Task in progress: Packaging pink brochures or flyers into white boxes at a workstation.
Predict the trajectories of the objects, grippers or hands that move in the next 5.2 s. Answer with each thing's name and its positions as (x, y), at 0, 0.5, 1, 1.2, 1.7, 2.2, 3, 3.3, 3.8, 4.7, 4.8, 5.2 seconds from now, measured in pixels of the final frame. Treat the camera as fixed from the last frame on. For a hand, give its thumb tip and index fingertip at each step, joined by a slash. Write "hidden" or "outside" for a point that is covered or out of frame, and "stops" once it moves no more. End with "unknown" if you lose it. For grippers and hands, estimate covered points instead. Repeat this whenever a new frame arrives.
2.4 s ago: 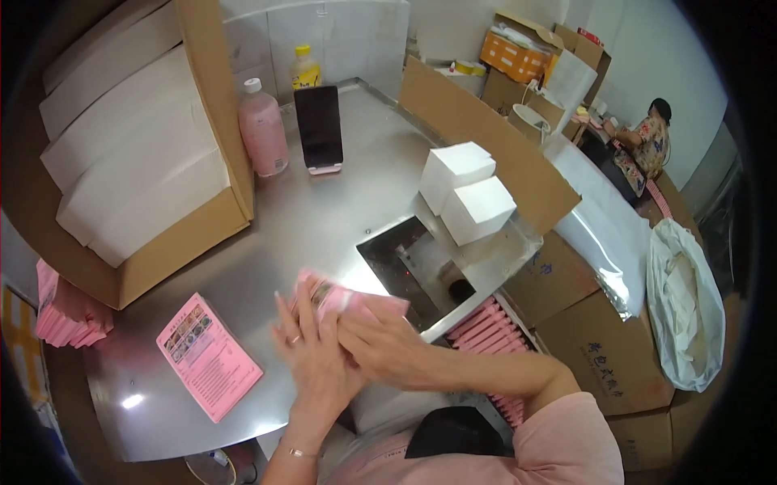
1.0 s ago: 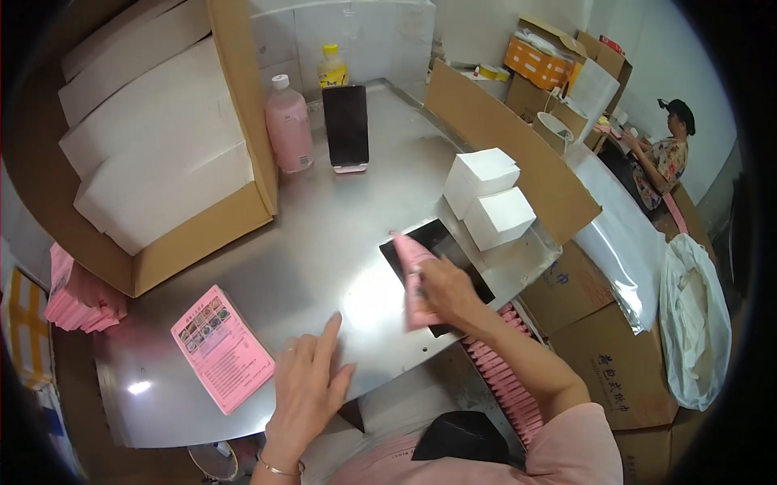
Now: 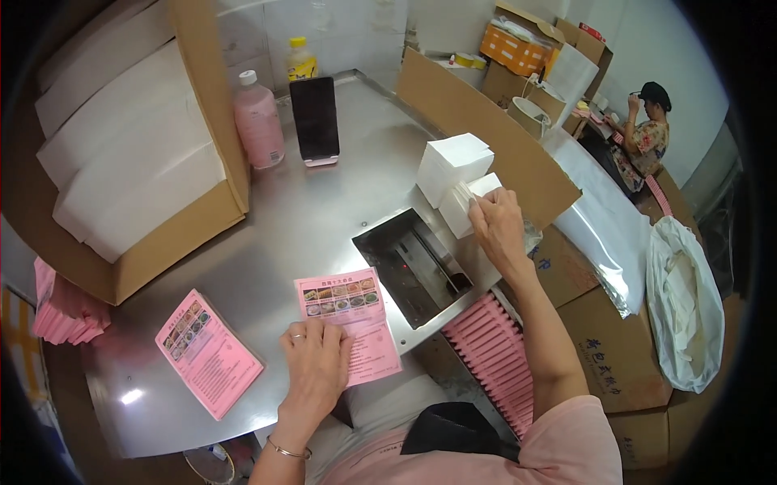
pink printed flyer sleeve: (350, 323) (352, 325) (352, 324) (353, 325) (356, 308) (349, 316) (343, 277) (381, 264) (399, 297) hidden hidden hidden
folded white tissues: (478, 188) (478, 187) (478, 187) (480, 186) (359, 333) (338, 309) hidden hidden hidden hidden hidden hidden
left hand: (347, 342)/(339, 337) (351, 342)/(344, 339) (351, 339)/(345, 337) (352, 340)/(345, 337) (357, 360)/(341, 315) (359, 340)/(335, 310) (366, 354)/(357, 308) (352, 385)/(340, 356) (307, 385)/(281, 368) (289, 411)/(276, 403) (293, 415)/(280, 408) (298, 420)/(279, 413)
right hand: (474, 207)/(475, 204) (470, 210)/(471, 197) (473, 207)/(473, 202) (475, 210)/(475, 203) (379, 342)/(363, 328) (466, 216)/(473, 204) (361, 307)/(359, 293) (393, 279)/(390, 272) (293, 303)/(251, 324) (260, 339)/(221, 369) (258, 343)/(222, 373) (254, 341)/(219, 375)

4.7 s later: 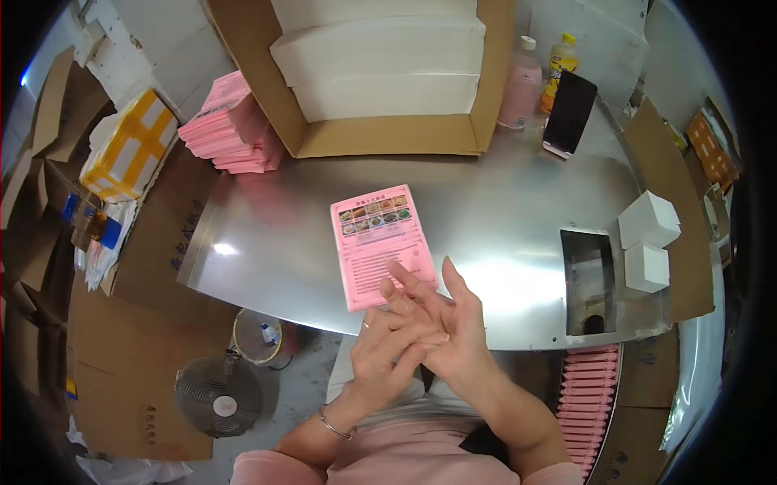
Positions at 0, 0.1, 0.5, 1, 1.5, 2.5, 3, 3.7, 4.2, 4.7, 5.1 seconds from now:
pink printed flyer sleeve: (382, 245) (382, 245) (382, 245) (382, 245) (382, 245) (382, 245) (382, 245) (382, 245) (374, 230) (525, 305) (543, 267)
folded white tissues: hidden hidden hidden hidden hidden hidden hidden hidden (649, 257) (649, 260) (553, 272)
left hand: (432, 340)/(432, 327) (432, 346)/(432, 333) (431, 353)/(428, 337) (405, 356)/(408, 344) (396, 362)/(395, 348) (401, 375)/(392, 360) (378, 381)/(369, 360) (420, 292)/(413, 242) (352, 255)/(354, 231) (498, 324)/(511, 316) (519, 328)/(527, 262)
right hand: (452, 262)/(393, 267) (449, 265)/(390, 271) (451, 261)/(388, 272) (430, 268)/(373, 282) (426, 270)/(365, 285) (425, 274)/(361, 285) (392, 284)/(337, 300) (532, 319)/(519, 311) (634, 267)/(638, 269) (642, 280)/(651, 261) (502, 302)/(507, 282)

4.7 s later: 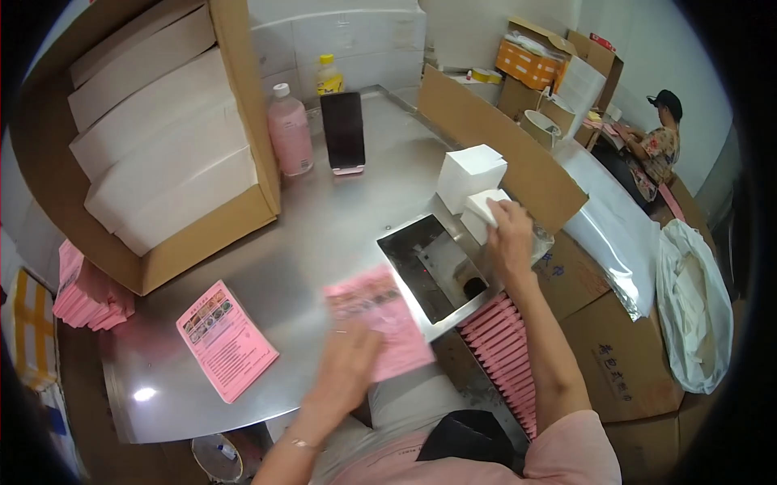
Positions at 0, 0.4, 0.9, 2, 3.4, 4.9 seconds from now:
pink printed flyer sleeve: (379, 323) (379, 281) (355, 311) (416, 274) hidden hidden
pink printed flyer sleeve: (227, 341) (227, 341) (227, 341) (227, 341) (363, 310) (449, 274)
folded white tissues: (488, 205) (394, 277) hidden hidden hidden hidden
left hand: (367, 350)/(372, 339) (390, 341)/(356, 288) (370, 343)/(348, 314) (320, 368)/(330, 352) (374, 340)/(351, 312) (209, 360)/(203, 354)
right hand: (492, 225)/(490, 204) (363, 328)/(357, 311) (478, 223)/(484, 220) (430, 281)/(432, 281) (480, 228)/(488, 221) (481, 236)/(489, 234)

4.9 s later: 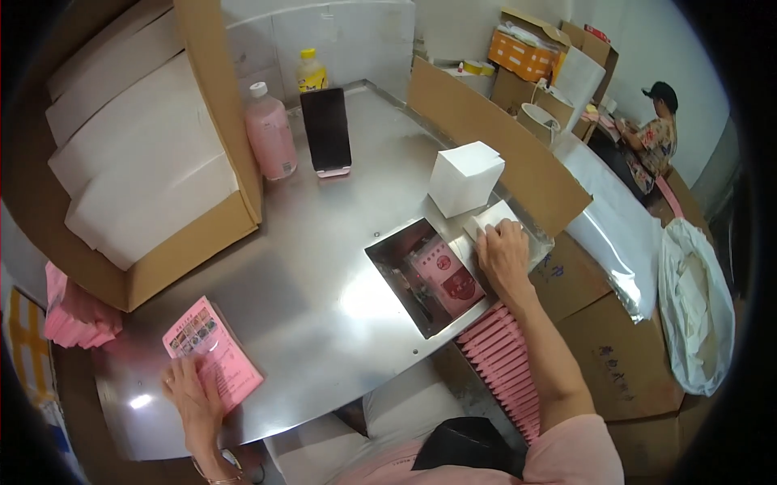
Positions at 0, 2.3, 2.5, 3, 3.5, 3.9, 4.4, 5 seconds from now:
pink printed flyer sleeve: (214, 352) (393, 284) (409, 269) (445, 273) hidden hidden hidden hidden
pink printed flyer sleeve: hidden (211, 361) (211, 361) (213, 353) (346, 327) (370, 328) (345, 326) (364, 316)
tall white tissue stack: (466, 178) (466, 178) (466, 178) (454, 184) (465, 209) stops
left hand: (197, 376)/(191, 371) (364, 375)/(352, 324) (347, 395)/(346, 358) (212, 374)/(209, 367) (341, 356)/(339, 345) (376, 357)/(364, 339) (375, 355)/(346, 316) (383, 351)/(346, 324)
right hand: (479, 236)/(486, 234) (383, 291)/(381, 274) (421, 283)/(424, 281) (450, 203)/(456, 168) (479, 190)/(483, 191) (471, 224)/(462, 193) (391, 317)/(380, 296) (486, 199)/(490, 199)

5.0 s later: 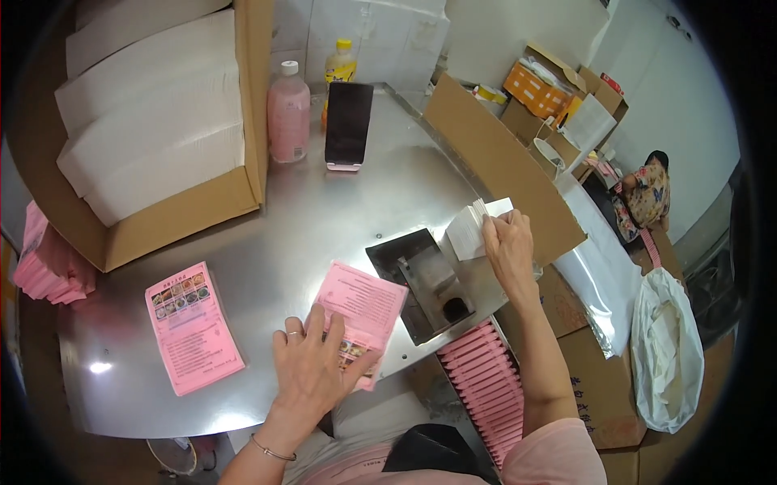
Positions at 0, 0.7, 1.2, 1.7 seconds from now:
pink printed flyer sleeve: (356, 318) (376, 290) (434, 287) hidden
pink printed flyer sleeve: (193, 327) (193, 327) (198, 319) (360, 318)
folded white tissues: hidden hidden (491, 212) (348, 364)
left hand: (368, 355)/(335, 324) (325, 376)/(322, 323) (189, 355)/(184, 343) (360, 374)/(348, 329)
right hand: (487, 224)/(489, 225) (379, 297)/(378, 284) (478, 228)/(482, 223) (383, 357)/(366, 339)

